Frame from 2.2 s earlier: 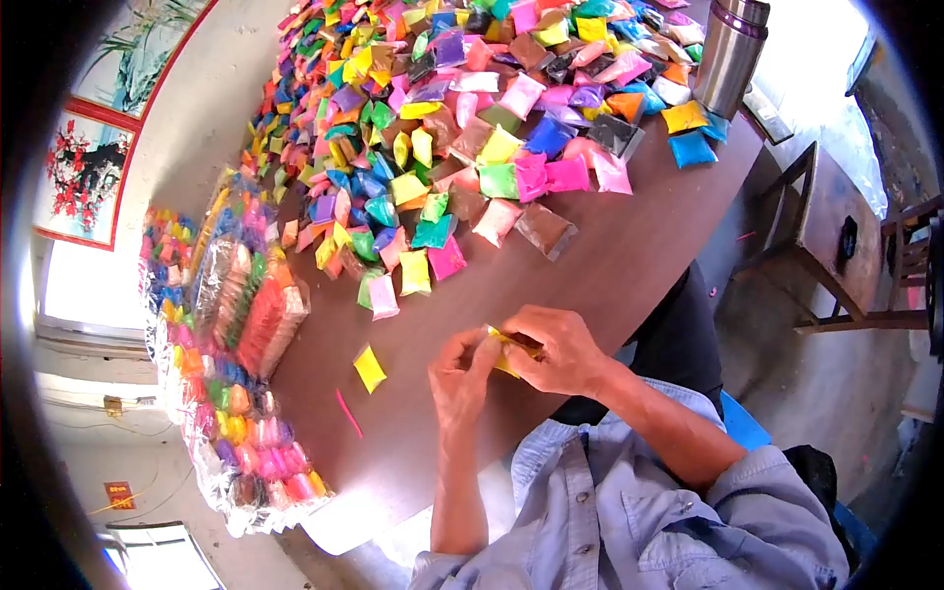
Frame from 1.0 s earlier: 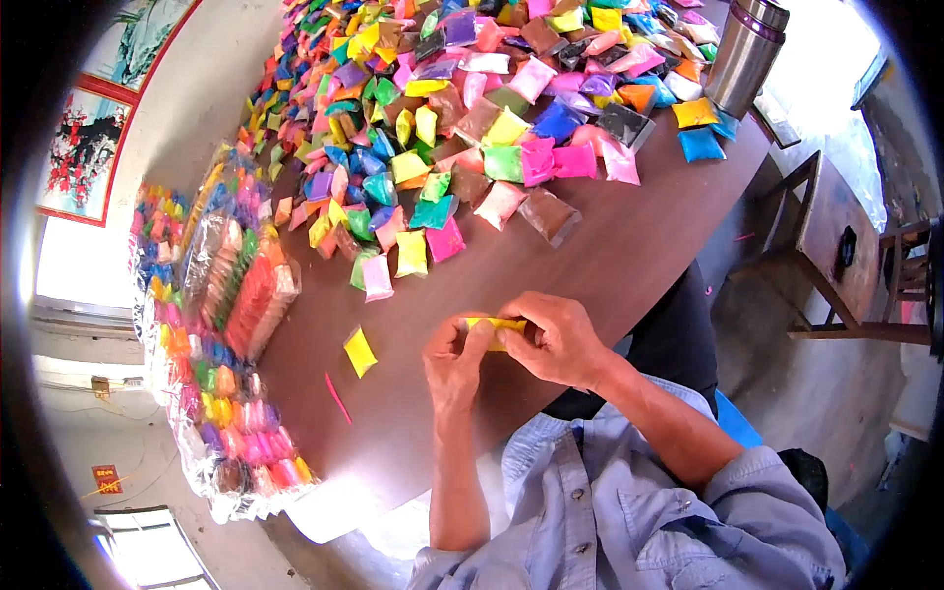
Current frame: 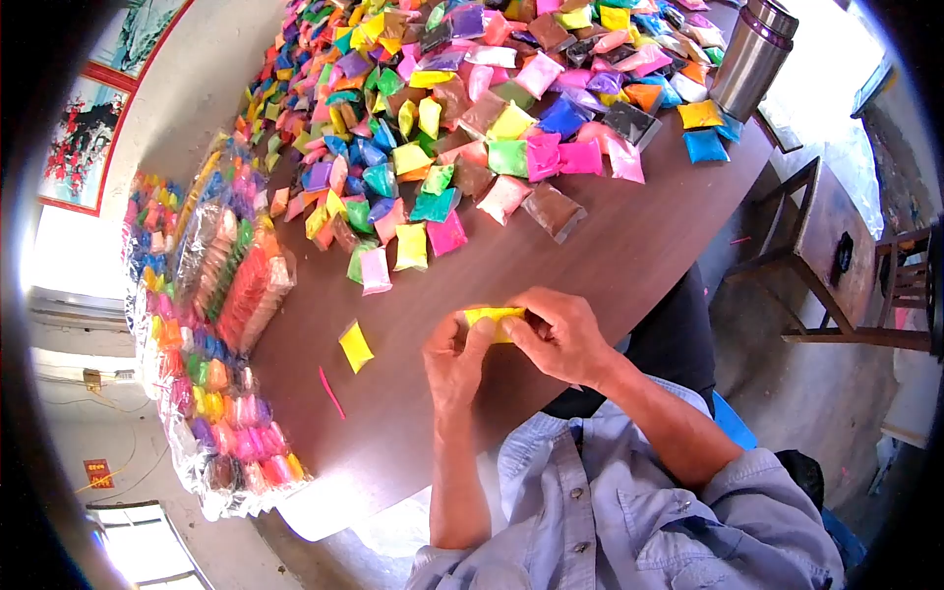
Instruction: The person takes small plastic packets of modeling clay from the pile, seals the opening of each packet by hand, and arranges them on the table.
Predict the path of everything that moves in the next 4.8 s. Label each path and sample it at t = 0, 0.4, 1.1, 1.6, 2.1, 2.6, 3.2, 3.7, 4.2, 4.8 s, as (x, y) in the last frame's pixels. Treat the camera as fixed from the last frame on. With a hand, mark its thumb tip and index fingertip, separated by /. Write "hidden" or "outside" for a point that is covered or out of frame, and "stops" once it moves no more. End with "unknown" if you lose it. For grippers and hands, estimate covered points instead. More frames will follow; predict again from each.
left hand: (483, 318)/(486, 315) (480, 320)/(484, 321) (483, 319)/(485, 318) (478, 318)/(481, 320) (477, 319)/(478, 313) (479, 319)/(481, 313) (485, 320)/(484, 316) (448, 330)/(452, 327) (324, 386)/(320, 389) (338, 407)/(340, 403)
right hand: (509, 324)/(513, 312) (504, 325)/(505, 306) (507, 321)/(511, 300) (509, 316)/(513, 297) (505, 323)/(511, 307) (505, 326)/(509, 311) (504, 320)/(508, 305) (506, 323)/(508, 308) (515, 319)/(520, 296) (527, 315)/(529, 295)

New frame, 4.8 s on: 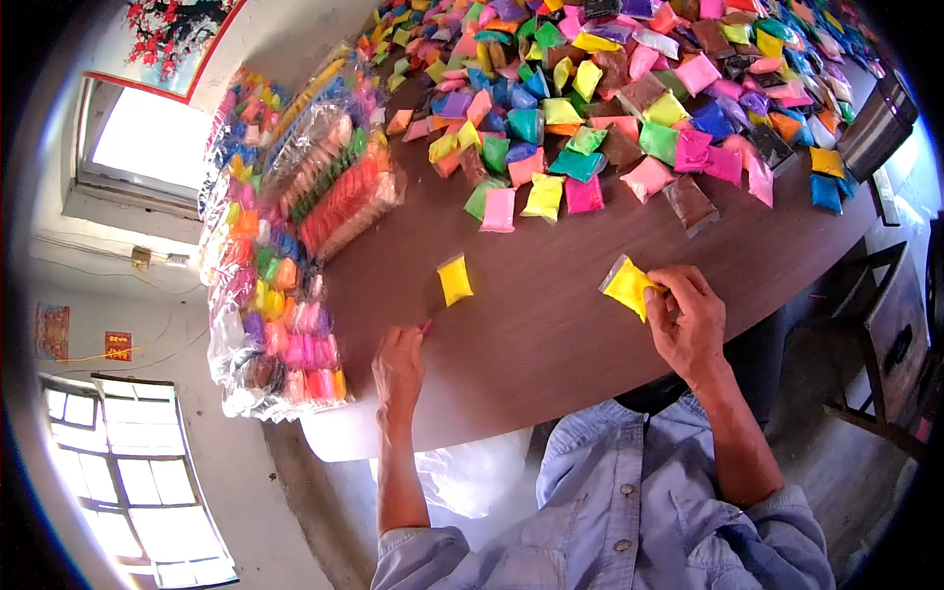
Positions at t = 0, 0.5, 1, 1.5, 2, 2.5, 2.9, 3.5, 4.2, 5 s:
pink plastic clay tool: (420, 335) (476, 435) (464, 444) (447, 437) (433, 450) (419, 462) (457, 413) (604, 291) (610, 263) (604, 261)
left hand: (415, 337)/(417, 333) (478, 436)/(480, 432) (455, 437)/(461, 440) (443, 440)/(446, 440) (443, 444)/(448, 443) (417, 468)/(423, 472) (446, 416)/(459, 422) (604, 293)/(596, 291) (605, 258)/(594, 259) (599, 262)/(589, 267)

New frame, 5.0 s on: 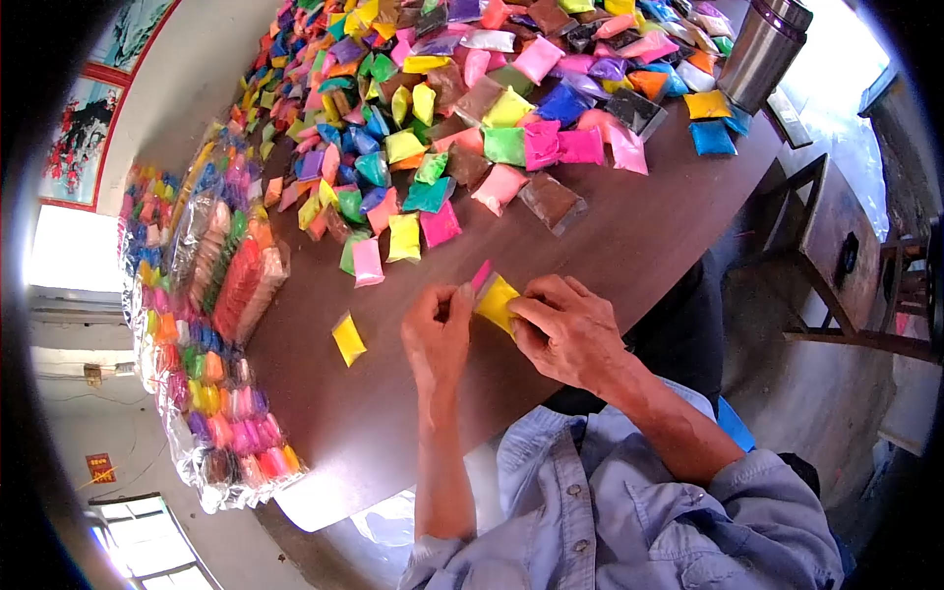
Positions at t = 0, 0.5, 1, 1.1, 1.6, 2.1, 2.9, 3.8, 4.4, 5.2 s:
yellow clay packet: (499, 302) (496, 304) (497, 305) (496, 305) (495, 305) (496, 306) (502, 298) (513, 294) (515, 292) (506, 302)
pink plastic clay tool: (474, 286) (468, 296) (467, 310) (466, 307) (464, 306) (451, 306) (479, 299) (489, 300) (495, 307) (478, 310)
left hand: (466, 290)/(460, 297) (462, 298)/(458, 305) (463, 314)/(457, 321) (459, 312)/(455, 321) (462, 312)/(454, 317) (448, 314)/(445, 321) (474, 302)/(468, 309) (477, 304)/(472, 314) (481, 310)/(476, 318) (475, 315)/(469, 322)

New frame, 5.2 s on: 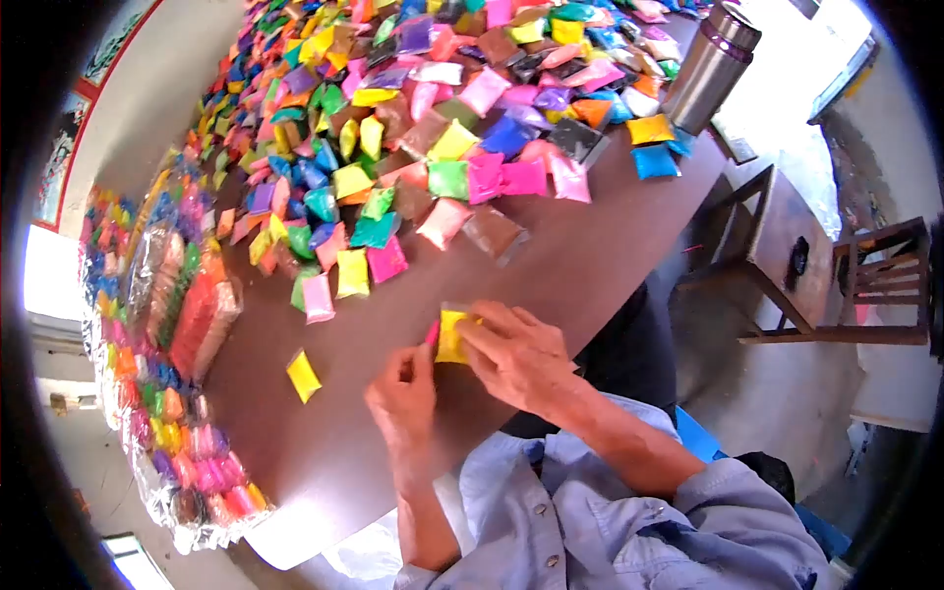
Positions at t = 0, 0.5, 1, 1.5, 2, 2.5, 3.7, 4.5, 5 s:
pink plastic clay tool: (428, 344) (432, 355) (439, 357) (434, 357) (414, 359) (400, 361) (399, 360) (443, 336) (448, 334)
left hand: (424, 348)/(419, 355) (427, 361)/(421, 367) (435, 364)/(429, 370) (430, 367)/(425, 377) (407, 367)/(406, 377) (404, 370)/(399, 377) (402, 369)/(396, 375) (434, 348)/(426, 354) (436, 339)/(427, 345)

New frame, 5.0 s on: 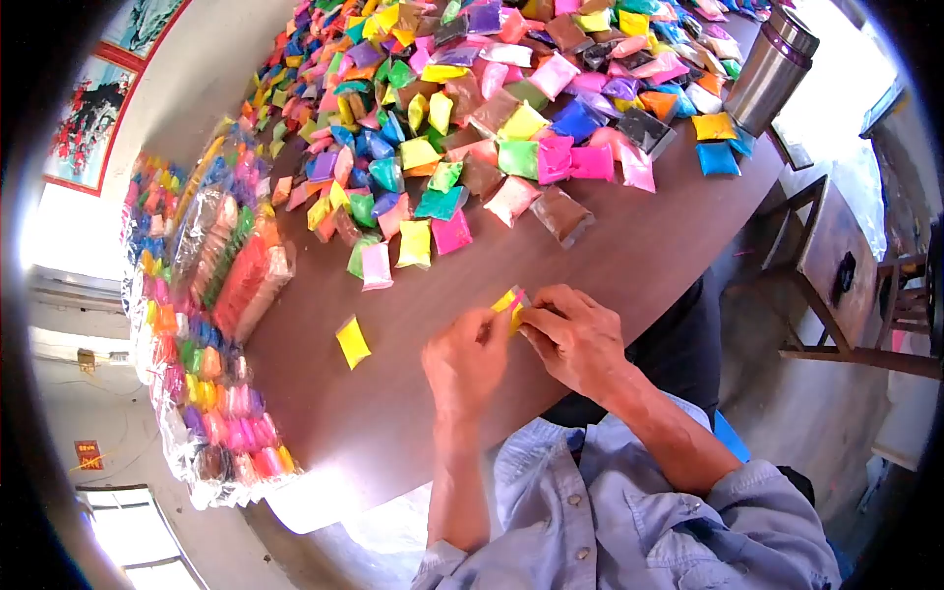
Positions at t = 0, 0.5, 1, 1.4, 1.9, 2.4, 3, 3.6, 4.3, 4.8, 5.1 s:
yellow clay packet: (510, 307) (497, 324) (491, 329) (399, 323) (371, 328) stops
pink plastic clay tool: (509, 310) (415, 330) (299, 341) (303, 333) stops
yellow clay packet: (444, 72) (444, 72) (444, 72) (444, 72) (444, 72) (444, 72) (444, 72) (444, 72) (439, 74) (456, 138) (496, 308)
left hand: (497, 314)/(487, 319) (412, 339)/(409, 349) (292, 345)/(301, 354) stops
right hand: (533, 329)/(530, 320) (532, 323)/(525, 318) (487, 364)/(475, 329) (400, 347)/(382, 332) (371, 345)/(353, 332) (415, 353)/(393, 334) (455, 358)/(445, 338) (450, 347)/(440, 328) (426, 81)/(421, 59) (429, 150)/(428, 133) (483, 324)/(473, 299)

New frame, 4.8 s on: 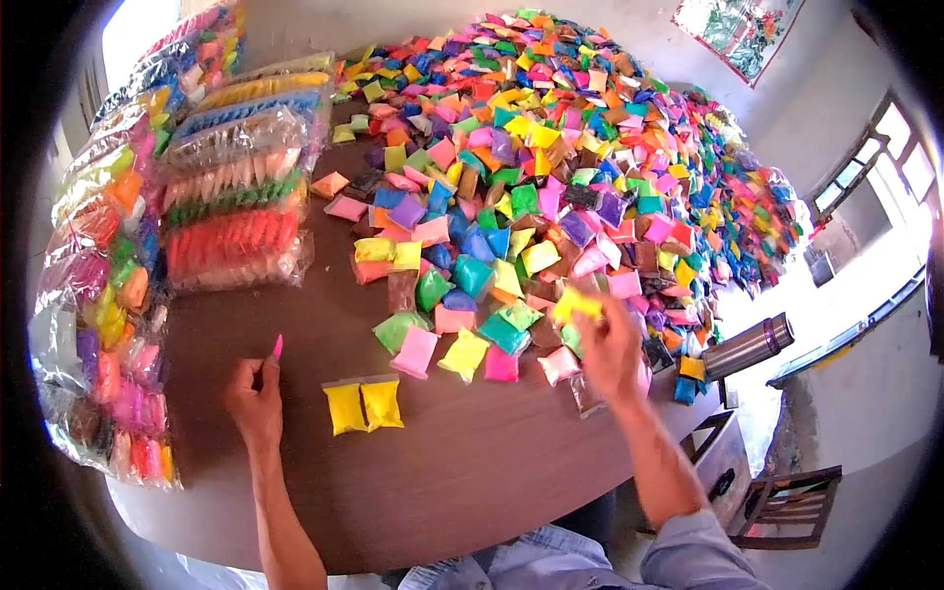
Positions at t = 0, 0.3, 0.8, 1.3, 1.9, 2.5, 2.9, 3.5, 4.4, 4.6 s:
pink plastic clay tool: (274, 355) (276, 358) (284, 375) stops
yellow clay packet: (577, 305) (526, 444) (526, 459) (528, 442) (512, 435) (513, 445) (528, 431) stops
left hand: (269, 359)/(265, 370) (273, 361)/(268, 370) (268, 371)/(262, 370) (533, 435)/(522, 423) (508, 428)/(504, 423) (511, 429)/(508, 426) (527, 442)/(511, 437) (536, 446)/(512, 447) (524, 440)/(511, 437) (526, 441)/(510, 437)
right hand: (578, 312)/(582, 297) (527, 456)/(536, 436) (542, 456)/(540, 440) (545, 439)/(556, 407) (529, 431)/(525, 419) (527, 431)/(521, 428) (544, 425)/(535, 425) (547, 424)/(534, 425) (544, 426)/(532, 434) (548, 426)/(534, 427)

